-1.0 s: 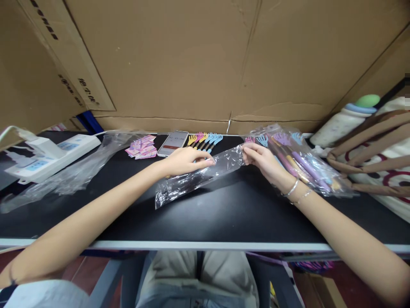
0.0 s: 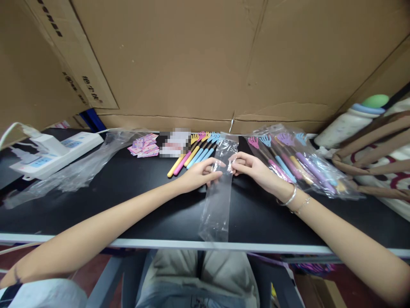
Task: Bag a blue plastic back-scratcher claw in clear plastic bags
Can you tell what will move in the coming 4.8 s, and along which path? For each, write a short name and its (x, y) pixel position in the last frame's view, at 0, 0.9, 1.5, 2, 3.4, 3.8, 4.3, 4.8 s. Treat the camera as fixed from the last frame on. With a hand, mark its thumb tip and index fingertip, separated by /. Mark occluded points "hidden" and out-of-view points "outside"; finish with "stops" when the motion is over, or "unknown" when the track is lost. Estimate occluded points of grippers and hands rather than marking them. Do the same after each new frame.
clear plastic bag: (219, 187) (238, 158) (232, 163) (238, 167) (229, 157) (229, 157) (249, 137) (189, 176)
left hand: (223, 174)/(223, 169) (225, 185)/(226, 175) (223, 185)/(224, 163) (221, 195)/(237, 177) (205, 165)/(206, 159) (206, 168)/(203, 158) (203, 153)/(207, 149) (225, 187)/(233, 163)
right hand: (231, 165)/(230, 161) (253, 142)/(252, 142) (241, 154)/(244, 147) (239, 158)/(247, 147) (230, 173)/(230, 174) (229, 174)/(227, 175) (269, 141)/(265, 138) (237, 167)/(242, 172)

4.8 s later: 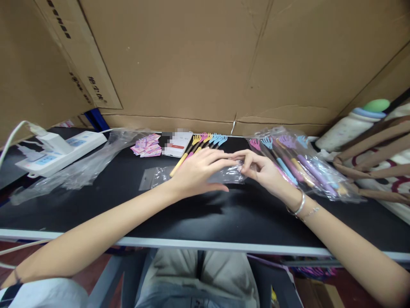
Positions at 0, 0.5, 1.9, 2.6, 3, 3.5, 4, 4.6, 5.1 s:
clear plastic bag: (192, 176) (183, 169) (192, 175) (191, 174) (192, 176) (193, 175) (192, 173) stops
blue back-scratcher claw: (217, 146) (217, 146) (217, 146) (217, 146) (217, 146) (217, 146) (225, 152) (249, 158) (251, 158)
left hand: (228, 188)/(235, 164) (221, 184)/(225, 168) (223, 183)/(226, 168) (222, 183)/(225, 168) (219, 182)/(223, 168) (222, 181)/(225, 168) (220, 180)/(223, 168) (218, 180)/(223, 167) (216, 181)/(221, 167)
right hand: (239, 168)/(244, 173) (230, 172)/(234, 175) (225, 172)/(230, 171) (225, 173)/(232, 173) (230, 172)/(232, 169) (225, 161)/(217, 158) (224, 159)/(224, 161) (243, 157)/(244, 152) (247, 156)/(245, 150)

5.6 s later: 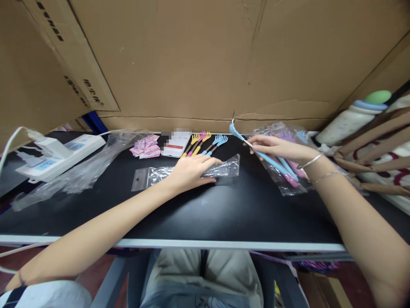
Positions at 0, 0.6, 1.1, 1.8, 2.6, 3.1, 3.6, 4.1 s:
clear plastic bag: (187, 175) (186, 172) (187, 172) (187, 173) (188, 170) (179, 168) (181, 172) (178, 170)
blue back-scratcher claw: (258, 151) (264, 165) (256, 168) (242, 171) (238, 169) (234, 169) (231, 171) (228, 172)
right hand: (251, 148)/(245, 147) (261, 170)/(251, 167) (254, 173)/(245, 171) (241, 177)/(235, 175) (237, 173)/(233, 173) (233, 174)/(227, 170) (228, 177)/(225, 171) (233, 180)/(230, 175)

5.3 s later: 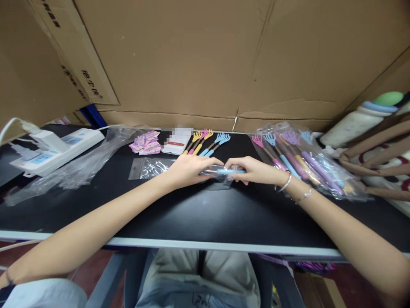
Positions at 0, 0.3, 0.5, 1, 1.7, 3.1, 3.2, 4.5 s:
clear plastic bag: (182, 170) (181, 169) (180, 168) (183, 170) (184, 176) (188, 176) (189, 175) (191, 174)
blue back-scratcher claw: (215, 172) (207, 171) (205, 170) (196, 171) (191, 174) (196, 174) stops
right hand: (228, 178)/(226, 174) (238, 179)/(235, 177) (235, 176)/(233, 176) (230, 176)/(226, 175) (228, 176)/(229, 178) (233, 174)/(236, 172) (231, 176)/(234, 174) (226, 171)/(227, 168)

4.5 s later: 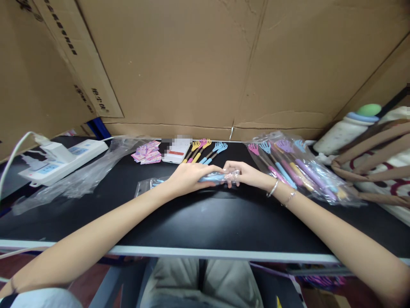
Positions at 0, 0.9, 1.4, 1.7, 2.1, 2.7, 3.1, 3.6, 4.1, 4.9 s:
clear plastic bag: (190, 182) (217, 174) (215, 175) (216, 175) (215, 175) (211, 179) (211, 190) (212, 197) (209, 197) (212, 200)
blue back-scratcher claw: (195, 180) (220, 171) (217, 172) (217, 172) (216, 173) (213, 175) (219, 182) (218, 186) stops
left hand: (215, 184)/(222, 171) (214, 176)/(216, 166) (215, 182)/(215, 171) (217, 182)/(216, 170) (217, 181)/(216, 169) (217, 179)/(213, 169) (220, 183)/(217, 177) (226, 161)/(221, 166) (222, 160)/(219, 164) (217, 154)/(217, 156)
right hand: (223, 179)/(224, 176) (245, 146)/(250, 147) (243, 147)/(243, 145) (241, 147)/(244, 147) (243, 145)/(243, 146) (244, 143)/(234, 142) (235, 154)/(232, 152) (230, 157)/(227, 153) (228, 156)/(229, 154) (222, 151)/(224, 155)

